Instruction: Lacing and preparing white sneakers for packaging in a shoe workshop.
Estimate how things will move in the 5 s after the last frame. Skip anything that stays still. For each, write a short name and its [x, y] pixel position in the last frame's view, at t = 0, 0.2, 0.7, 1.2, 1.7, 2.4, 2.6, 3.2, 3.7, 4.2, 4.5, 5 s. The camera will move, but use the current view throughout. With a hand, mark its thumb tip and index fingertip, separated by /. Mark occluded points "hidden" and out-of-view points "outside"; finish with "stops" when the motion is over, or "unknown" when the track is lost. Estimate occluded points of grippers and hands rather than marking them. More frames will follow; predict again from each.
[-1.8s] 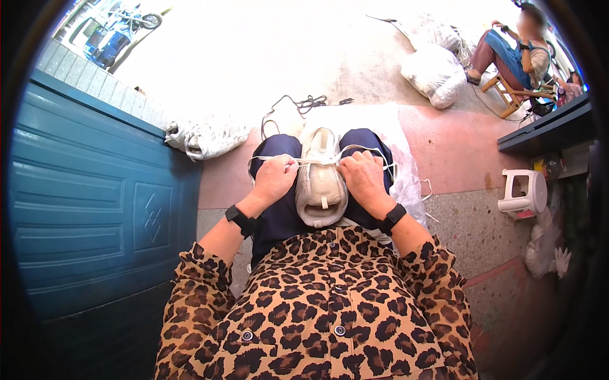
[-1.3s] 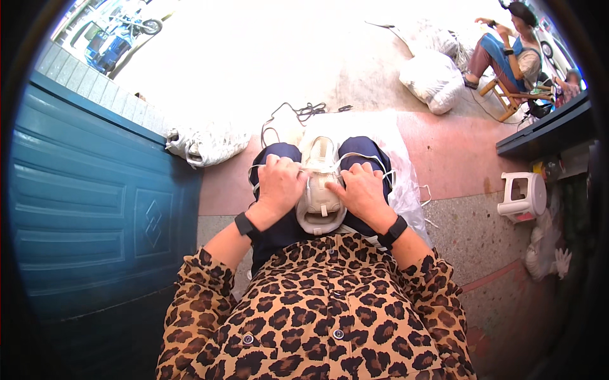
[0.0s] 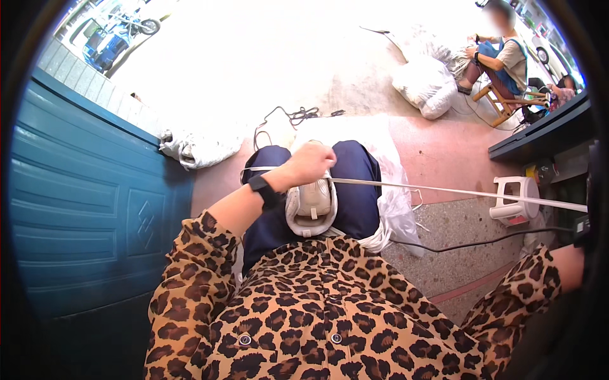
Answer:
white shoelace: [335, 180] [331, 178] [309, 168] [328, 172] [315, 174] [312, 176] [313, 176] [311, 175] [311, 175] [319, 176] [333, 172] [330, 167]
left hand: [329, 165]/[329, 164] [297, 163]/[298, 155] [291, 164]/[295, 155] [295, 164]/[303, 158] [223, 109]/[222, 117] [271, 154]/[275, 164] [295, 177]/[298, 183] [284, 178]/[283, 179] [299, 184]/[290, 176] [309, 170]/[308, 167] [335, 171]/[336, 157] [330, 162]/[333, 151]

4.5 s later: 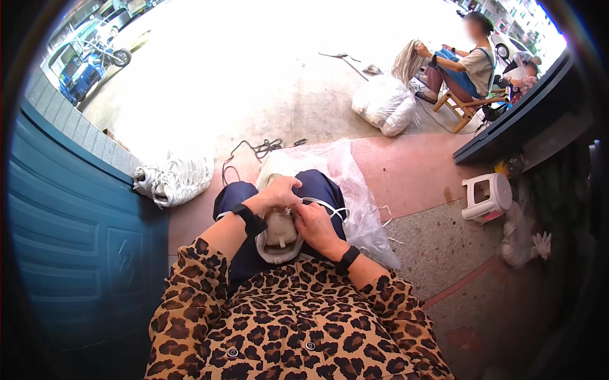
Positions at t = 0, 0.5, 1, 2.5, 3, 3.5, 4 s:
white shoelace: [297, 201] [293, 197] [290, 212] [298, 210] [267, 211] [275, 206] [275, 209]
left hand: [299, 200]/[299, 187] [292, 192]/[295, 182] [280, 193]/[281, 182] [287, 204]/[282, 215] [99, 128]/[102, 131] [266, 208]/[269, 206] [275, 220]/[268, 220]
right hand: [299, 218]/[296, 211] [292, 218]/[289, 215] [534, 138]/[534, 144] unknown

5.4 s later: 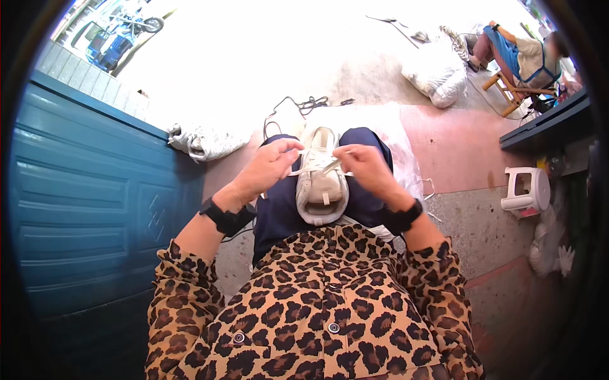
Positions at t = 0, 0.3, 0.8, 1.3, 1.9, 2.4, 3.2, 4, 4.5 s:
left hand: [300, 158]/[307, 158] [303, 176]/[308, 174] [316, 183]/[318, 183] [300, 153]/[292, 156] [309, 172]/[307, 172] [318, 171]/[316, 172] [323, 164]/[321, 163] [222, 144]/[228, 142] [294, 166]/[297, 172]
right hand: [334, 155]/[330, 158] [354, 153]/[351, 156] [356, 157]/[352, 160] [356, 159]/[353, 163] [356, 156]/[351, 159] [337, 150]/[332, 150] [336, 174]/[340, 171] [423, 163]/[417, 159] [333, 169]/[324, 162]

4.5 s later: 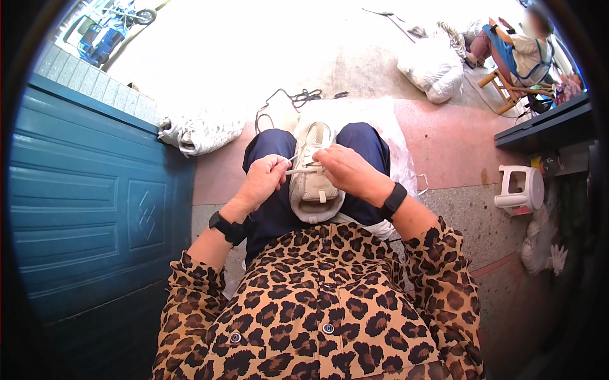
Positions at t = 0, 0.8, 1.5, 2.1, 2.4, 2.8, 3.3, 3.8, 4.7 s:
white shoelace: [308, 163] [331, 162] [312, 163] [315, 168] [317, 165] [318, 162] [319, 163] [333, 165] [345, 176]
left hand: [288, 163]/[290, 168] [323, 159]/[326, 154] [163, 62]/[171, 53] [260, 166]/[264, 166] [290, 172]/[289, 171] [291, 173]/[292, 172] [304, 183]/[298, 175] [329, 151]/[330, 140] [332, 153]/[335, 142]
right hand: [328, 166]/[319, 159] [340, 152]/[335, 142] [340, 168]/[336, 158] [349, 180]/[352, 187] [349, 172]/[349, 172] [344, 174]/[343, 174] [341, 181]/[347, 176] [344, 180]/[340, 174] unknown

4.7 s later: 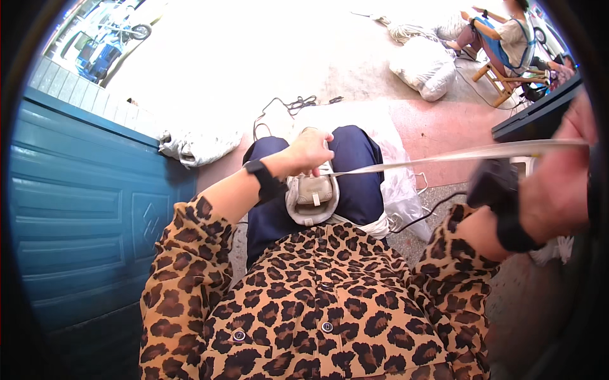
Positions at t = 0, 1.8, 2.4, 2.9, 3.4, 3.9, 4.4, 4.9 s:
white shoelace: [331, 173] [310, 165] [312, 168] [310, 169] [312, 167] [310, 168] [320, 167] [323, 168]
left hand: [325, 155]/[328, 145] [179, 103]/[184, 103] [290, 178]/[291, 181] [283, 186]/[281, 185] [291, 184]/[290, 184] [291, 187]/[287, 181] [308, 174]/[306, 173] [334, 155]/[334, 158]

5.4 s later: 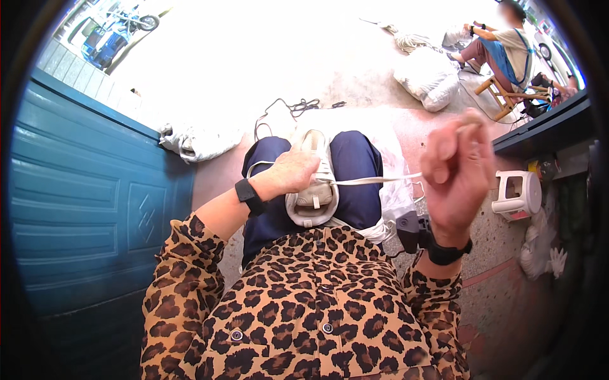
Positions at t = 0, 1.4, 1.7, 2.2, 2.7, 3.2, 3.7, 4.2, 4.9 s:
white shoelace: [330, 180] [301, 173] [317, 172] [317, 165] [315, 176] stops
left hand: [313, 177]/[311, 171] [277, 176]/[276, 169] [290, 175]/[288, 169] [270, 114]/[277, 118] [278, 173]/[281, 180] [285, 190]/[285, 186] [297, 187]/[291, 187] [292, 194]/[295, 189] [311, 231]/[314, 217]
right hand: [481, 127]/[464, 117] [312, 203]/[315, 194] [474, 130]/[463, 162] [462, 89]/[457, 87] [345, 189]/[344, 192] [338, 186]/[339, 180] [338, 190]/[344, 190] [337, 196]/[335, 192] [357, 167]/[360, 157]

